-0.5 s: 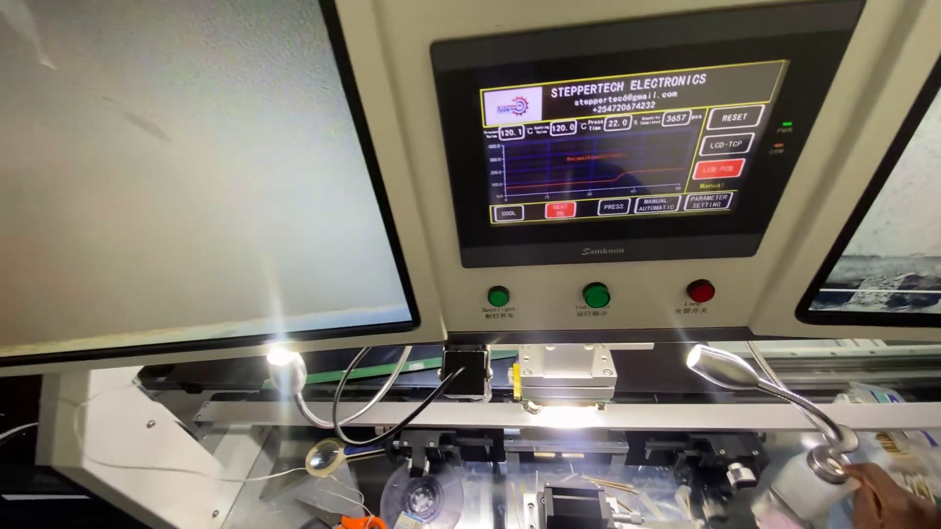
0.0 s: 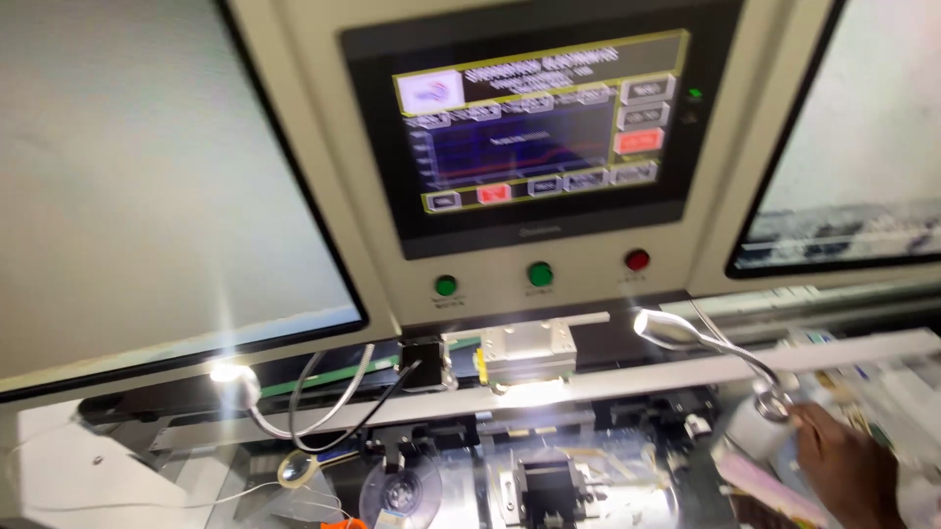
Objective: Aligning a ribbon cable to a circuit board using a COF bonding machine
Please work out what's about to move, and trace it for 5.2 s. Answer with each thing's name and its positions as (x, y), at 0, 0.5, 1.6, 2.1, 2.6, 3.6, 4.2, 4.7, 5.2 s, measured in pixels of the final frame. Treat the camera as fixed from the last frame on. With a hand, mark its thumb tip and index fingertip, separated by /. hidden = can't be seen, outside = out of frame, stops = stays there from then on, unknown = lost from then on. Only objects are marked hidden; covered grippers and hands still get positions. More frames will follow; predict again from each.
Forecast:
wooden cotton swab: (790, 411) (718, 496) (707, 505) (698, 503) (687, 499) stops
right hand: (806, 425)/(792, 413) (718, 499)/(715, 498) (698, 493)/(687, 480) unknown

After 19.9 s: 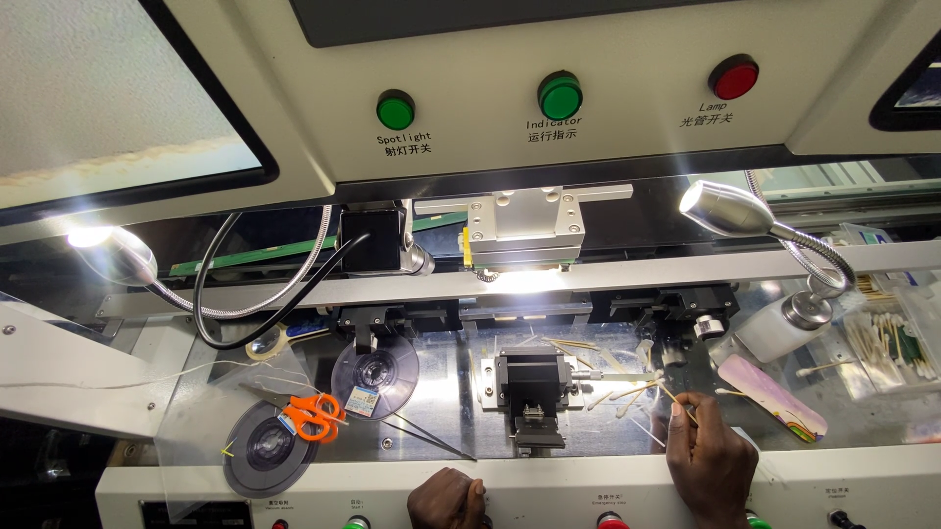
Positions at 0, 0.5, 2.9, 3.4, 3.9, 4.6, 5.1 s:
wooden cotton swab: (676, 401) (678, 402) (824, 323) (825, 325) (741, 324) (548, 268) (533, 269)
right hand: (681, 409)/(682, 401) (681, 408)/(683, 401) (850, 333)/(825, 319) (851, 335)/(827, 323) (738, 325)/(730, 316) (563, 280)/(553, 271) (549, 287)/(542, 274)

